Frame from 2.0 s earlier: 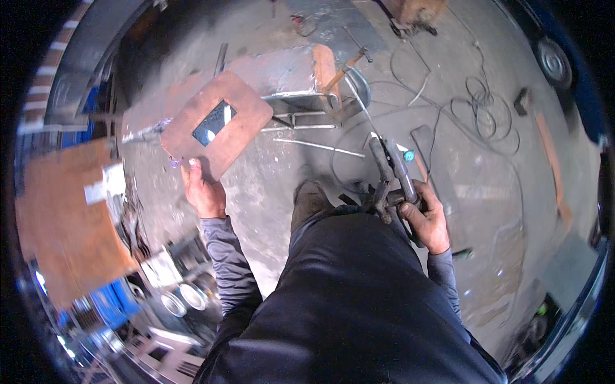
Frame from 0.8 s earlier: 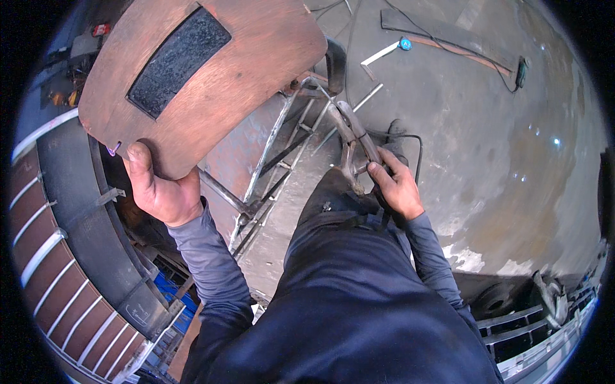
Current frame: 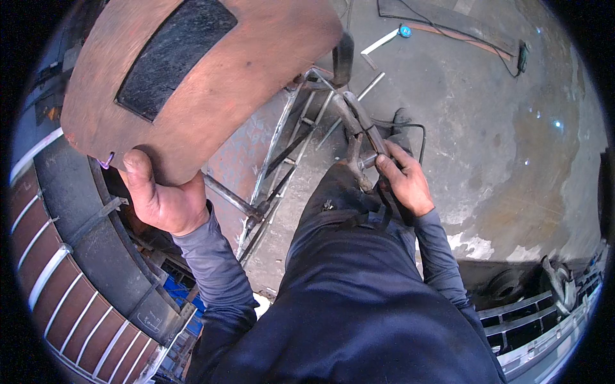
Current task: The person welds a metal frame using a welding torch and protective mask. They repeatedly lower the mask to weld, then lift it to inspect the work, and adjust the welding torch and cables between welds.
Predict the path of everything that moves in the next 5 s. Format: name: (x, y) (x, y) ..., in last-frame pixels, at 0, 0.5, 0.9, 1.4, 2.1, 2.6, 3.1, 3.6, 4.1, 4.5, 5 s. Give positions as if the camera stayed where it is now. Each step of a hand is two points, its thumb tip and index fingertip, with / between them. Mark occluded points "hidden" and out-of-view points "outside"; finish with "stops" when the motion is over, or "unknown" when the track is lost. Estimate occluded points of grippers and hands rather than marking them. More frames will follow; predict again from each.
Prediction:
wooden handheld welding shield: (181, 61) (311, 106) (309, 103) (184, 66) (303, 93) (293, 86) (195, 63) (315, 97) (309, 93) (205, 61) (204, 57)
welding electrode holder with cable: (365, 132) (372, 182) (372, 179) (369, 128) (377, 173) (370, 163) (366, 131) (374, 181) (373, 176) (367, 132) (369, 149)
left hand: (126, 163)/(123, 126) (219, 165)/(215, 121) (223, 161)/(214, 118) (134, 162)/(136, 125) (205, 163)/(197, 116) (208, 155)/(193, 117) (140, 154)/(138, 120) (218, 161)/(212, 115) (215, 155)/(211, 114) (146, 150)/(147, 115) (147, 143)/(148, 111)
right hand: (382, 159)/(385, 146) (381, 159)/(380, 155) (375, 167)/(381, 153) (387, 155)/(386, 140) (386, 157)/(382, 146) (382, 160)/(388, 148) (384, 155)/(385, 143) (386, 157)/(387, 159) (386, 156)/(384, 155) (385, 157)/(382, 145) unknown

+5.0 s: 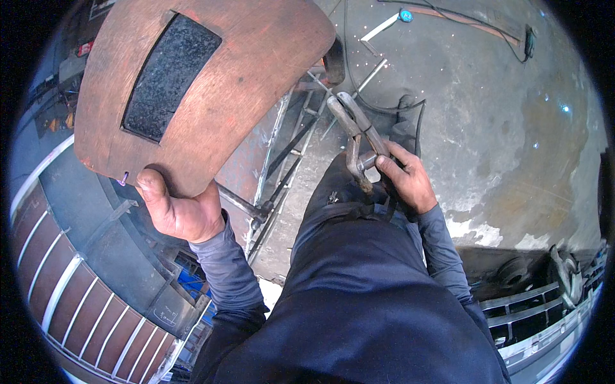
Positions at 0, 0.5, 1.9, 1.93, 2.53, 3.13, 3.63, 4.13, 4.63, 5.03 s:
wooden handheld welding shield: (181, 83) (271, 105) (152, 116) (152, 113) (166, 83) (181, 78) (301, 128) (312, 134) (217, 89) (196, 85)
welding electrode holder with cable: (367, 151) (370, 170) (362, 145) (362, 146) (359, 147) (355, 147) (362, 191) (357, 169) (352, 147) (350, 146)
left hand: (140, 182)/(136, 145) (180, 187)/(175, 142) (123, 210)/(120, 176) (121, 210)/(119, 175) (116, 186)/(120, 147) (125, 182)/(130, 144) (204, 199)/(200, 142) (222, 200)/(216, 140) (156, 188)/(159, 143) (144, 187)/(147, 145)

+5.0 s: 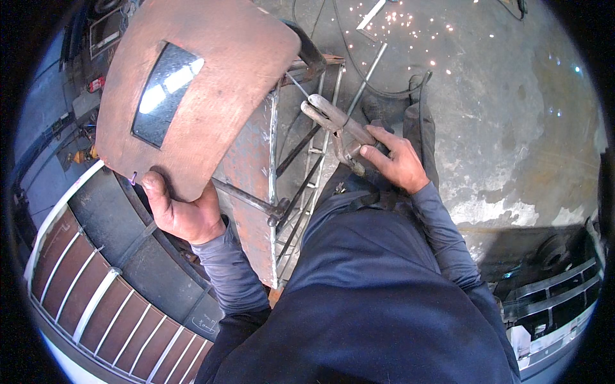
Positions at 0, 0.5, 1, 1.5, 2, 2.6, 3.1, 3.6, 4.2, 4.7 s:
wooden handheld welding shield: (177, 96) (289, 123) (179, 100) (165, 103) (278, 125) (177, 159) (203, 205) (244, 219) (245, 211) (245, 214)
welding electrode holder with cable: (344, 128) (345, 126) (346, 125) (344, 126) (361, 128) (382, 132) (427, 150) (312, 170) (288, 201) (215, 162)
left hand: (143, 184)/(146, 151) (203, 187)/(201, 141) (144, 189)/(143, 153) (138, 191)/(138, 157) (196, 197)/(190, 150) (151, 221)/(151, 196) (213, 227)/(211, 218) (256, 230)/(256, 225) (265, 215)/(270, 213) (276, 217)/(278, 215)
right hand: (367, 150)/(372, 129) (371, 152)/(370, 136) (369, 148)/(372, 128) (367, 148)/(371, 128) (371, 147)/(369, 127) (406, 156)/(402, 138) (442, 179)/(436, 154) (338, 192)/(331, 164) (332, 224)/(308, 195) (242, 178)/(223, 156)

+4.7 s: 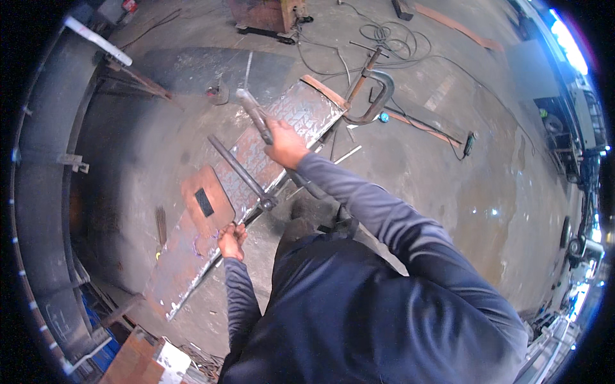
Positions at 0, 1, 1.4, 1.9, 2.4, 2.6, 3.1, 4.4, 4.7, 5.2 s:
welding electrode holder with cable: (261, 120) (246, 138) stops
large metal C-clamp: (376, 92) (376, 92) (376, 92) (376, 92) (376, 92) (364, 86) (364, 85) (379, 137) (369, 175) (404, 218)
left hand: (231, 225)/(232, 225) (230, 228)/(230, 229) (277, 212)/(277, 211) (368, 185)/(365, 182) (394, 114)/(374, 104) (390, 91)/(369, 92) (376, 92)/(363, 93) (392, 144)/(388, 145) (388, 182)/(383, 182) (419, 220)/(412, 223)
right hand: (271, 149)/(270, 122) (319, 189)/(315, 171) (409, 238)/(409, 235) (430, 226)/(428, 222) (414, 78)/(404, 60) (367, 59)/(352, 50) (367, 61)/(346, 66) (404, 80)/(401, 83) (444, 110)/(443, 113) (441, 114)/(438, 116)

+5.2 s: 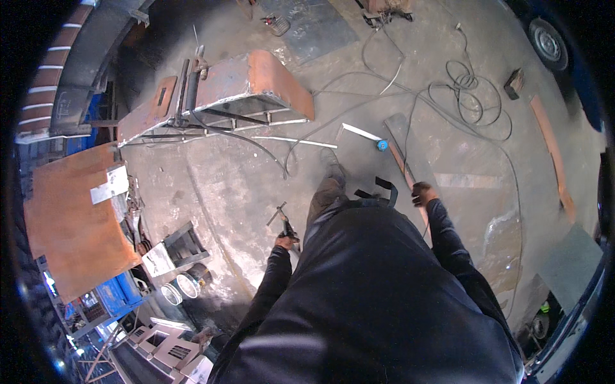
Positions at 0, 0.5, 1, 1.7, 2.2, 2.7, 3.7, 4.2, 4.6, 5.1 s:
large metal C-clamp: (286, 227) (306, 249) (316, 214) (330, 192) (389, 177) (385, 124) (324, 52) (285, 33) (255, 28) (253, 35)
left hand: (296, 241)/(292, 238) (315, 264)/(312, 261) (322, 226)/(322, 221) (339, 199)/(334, 197) (396, 177)/(390, 183) (391, 125)/(388, 129) (327, 39)/(332, 46) (278, 20)/(284, 28) (254, 19)/(256, 25) (265, 46)/(265, 45)
right hand: (412, 187)/(410, 187) (428, 236)/(426, 238) (440, 213)/(438, 213) (463, 162)/(463, 164) (488, 69)/(488, 73) outside (272, 11)/(276, 18) (257, 13)/(262, 28) (245, 15)/(244, 27) (236, 15)/(236, 27)

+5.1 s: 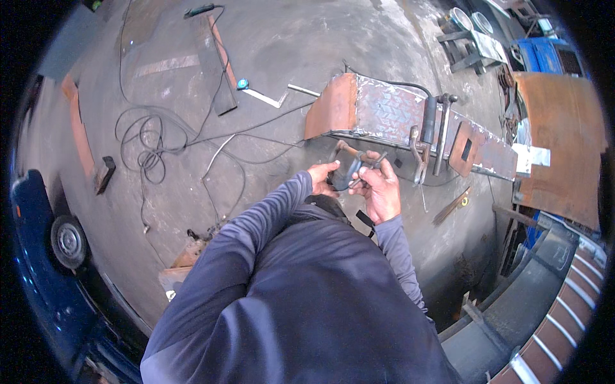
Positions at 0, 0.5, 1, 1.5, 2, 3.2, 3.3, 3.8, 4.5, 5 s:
large metal C-clamp: (349, 169) (349, 166) (310, 177) (285, 166) (290, 165) (294, 155) (294, 155) (298, 153) (308, 151) (307, 158)
left hand: (338, 162)/(338, 171) (350, 159)/(350, 158) (337, 187)/(341, 187) (300, 157)/(302, 165) (247, 138)/(255, 135) (248, 128)/(252, 125) (250, 125)/(255, 125) (263, 117)/(266, 120) (288, 132)/(288, 127) (278, 145)/(283, 133)
right hand: (364, 171)/(366, 155) (353, 179)/(350, 158) (344, 177)/(357, 172) (320, 160)/(325, 156) (332, 162)/(339, 155) (333, 156)/(337, 150) (333, 157)/(337, 151) (329, 154)/(329, 150) (330, 146)/(331, 146) (329, 155)/(337, 149)

